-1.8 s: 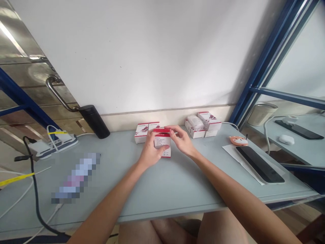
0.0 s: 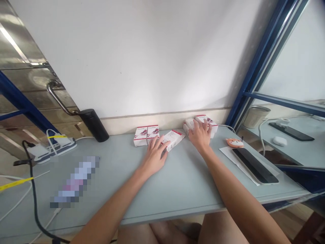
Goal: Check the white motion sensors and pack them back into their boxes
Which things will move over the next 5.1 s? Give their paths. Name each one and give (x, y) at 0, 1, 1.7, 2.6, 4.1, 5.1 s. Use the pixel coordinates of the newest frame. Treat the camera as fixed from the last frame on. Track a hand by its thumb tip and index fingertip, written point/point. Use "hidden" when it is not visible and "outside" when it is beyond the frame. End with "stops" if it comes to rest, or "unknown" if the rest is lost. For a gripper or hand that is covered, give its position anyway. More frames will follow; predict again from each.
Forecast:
white motion sensor: (191, 124) (186, 126) (178, 129) (159, 129) (163, 135) (166, 134)
clear plastic bag: (190, 124) (184, 123) (175, 127) (159, 128) (163, 135) (167, 132)
left hand: (166, 151)/(171, 143) (168, 147)/(172, 138) (158, 137)/(162, 138) (162, 134)/(159, 130) (160, 134)/(156, 133) (162, 128)/(169, 131)
right hand: (192, 129)/(193, 121) (189, 122)/(190, 123) (183, 127)/(181, 128) (161, 144)/(166, 134) (171, 137)/(170, 136) (167, 140)/(165, 135)

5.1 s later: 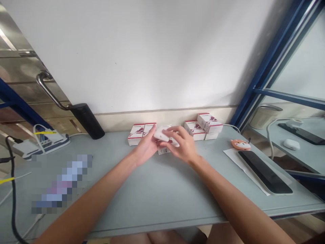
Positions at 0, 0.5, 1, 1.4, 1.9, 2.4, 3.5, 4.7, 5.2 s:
white motion sensor: (164, 134) (159, 145) (164, 154) (161, 155) (162, 156) (158, 151) (136, 135) (156, 144) (155, 143)
clear plastic bag: (166, 132) (168, 130) (168, 130) (168, 130) (168, 130) (168, 130) (164, 131) (169, 121) (170, 119)
left hand: (160, 128)/(168, 131) (154, 137)/(165, 136) (159, 147)/(169, 143) (158, 147)/(168, 145) (157, 149)/(167, 147) (155, 145)/(163, 144) (132, 135)/(138, 129) (152, 141)/(156, 135) (150, 140)/(154, 131)
right hand: (165, 141)/(163, 135) (172, 128)/(169, 139) (202, 112)/(199, 122) (227, 107)/(218, 117) (222, 107)/(218, 114) (195, 115)/(193, 125) (170, 128)/(169, 126) (171, 119)/(171, 125) (169, 121)/(173, 125)

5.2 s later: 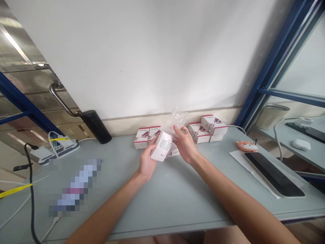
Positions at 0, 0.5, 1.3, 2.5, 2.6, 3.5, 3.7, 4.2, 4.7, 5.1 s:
white motion sensor: (162, 146) (164, 148) (161, 147) (174, 153) (175, 153) (178, 156) (179, 155) (164, 143) (162, 139) (164, 140)
clear plastic bag: (175, 122) (185, 124) (174, 125) (172, 142) (173, 145) (178, 154) (179, 153) (160, 140) (158, 139) (163, 140)
left hand: (157, 143)/(161, 134) (159, 145)/(163, 136) (156, 143)/(165, 140) (175, 157)/(172, 142) (177, 159)/(174, 144) (182, 165)/(177, 155) (183, 167)/(177, 158) (156, 137)/(159, 136) (160, 141)/(150, 129) (164, 147)/(158, 133)
right hand: (175, 125)/(179, 128) (178, 123)/(176, 125) (172, 130)/(169, 129) (178, 166)/(169, 157) (183, 167)/(174, 159) (186, 170)/(186, 162) (184, 176)/(181, 167) (177, 141)/(180, 146) (171, 139)/(173, 138) (176, 142)/(182, 140)

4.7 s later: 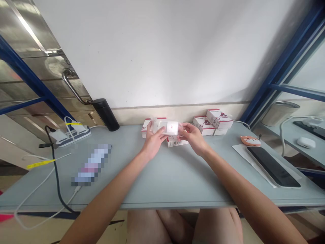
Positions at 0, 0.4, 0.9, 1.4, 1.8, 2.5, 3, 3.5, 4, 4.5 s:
red and white cardboard box: (177, 141) (177, 141) (177, 141) (177, 141) (177, 141) (180, 141) (182, 141) (179, 138) (175, 134) (173, 133)
white motion sensor: (168, 128) (170, 129) (170, 133) (172, 130) (170, 127) (171, 137) (193, 131) (191, 128) (190, 128) (186, 123)
clear plastic bag: (165, 127) (169, 129) (170, 133) (172, 130) (170, 127) (171, 134) (193, 131) (191, 128) (190, 128) (187, 123)
left hand: (166, 129)/(157, 118) (169, 136)/(164, 122) (165, 128)/(165, 128) (163, 134)/(171, 126) (159, 122)/(170, 132) (168, 128)/(170, 131) (173, 149)/(172, 144) (171, 147)/(170, 144) (167, 140)/(170, 136) (169, 140)/(169, 136)
right hand: (177, 128)/(179, 128) (181, 132)/(187, 130) (180, 125)/(183, 131) (183, 123)/(186, 131) (182, 124)/(183, 132) (169, 146)/(167, 124) (189, 137)/(190, 122) (186, 136)/(188, 119) (184, 137)/(187, 118) (180, 126)/(192, 117)

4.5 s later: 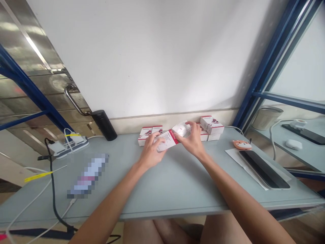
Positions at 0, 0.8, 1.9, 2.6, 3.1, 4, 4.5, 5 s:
red and white cardboard box: (166, 140) (166, 141) (165, 139) (170, 146) (169, 146) (169, 147) (169, 147) (163, 136)
left hand: (165, 147)/(165, 144) (166, 150)/(164, 145) (169, 148)/(154, 128) (171, 149)/(169, 136) (170, 147)/(165, 133) (166, 143)/(166, 134) (166, 145)/(166, 133) (153, 135)/(151, 131)
right hand: (175, 134)/(185, 124) (175, 134)/(182, 130) (171, 137)/(176, 129) (175, 134)/(176, 129) (175, 137)/(172, 135) (175, 137)/(174, 138) (173, 138)/(173, 140) (164, 151)/(166, 133)

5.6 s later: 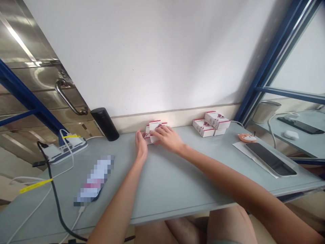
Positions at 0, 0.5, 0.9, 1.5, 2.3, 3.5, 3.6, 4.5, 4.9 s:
red and white cardboard box: (203, 127) (203, 127) (195, 124) (185, 136) (192, 145) (183, 142) (184, 144) (183, 135) (179, 136)
left hand: (139, 132)/(143, 128) (150, 132)/(145, 127) (161, 139)/(167, 137) (190, 140)/(176, 127) (193, 150)/(191, 133) (182, 143)/(177, 125) (187, 145)/(179, 126) (184, 141)/(186, 127) (181, 140)/(187, 126)
right hand: (156, 141)/(151, 133) (174, 132)/(167, 125) (199, 130)/(193, 128) (191, 128)/(185, 133) (193, 122)/(190, 132) (195, 131)/(188, 132) (193, 133)/(185, 132) (199, 134)/(196, 134) (194, 135)/(186, 136)

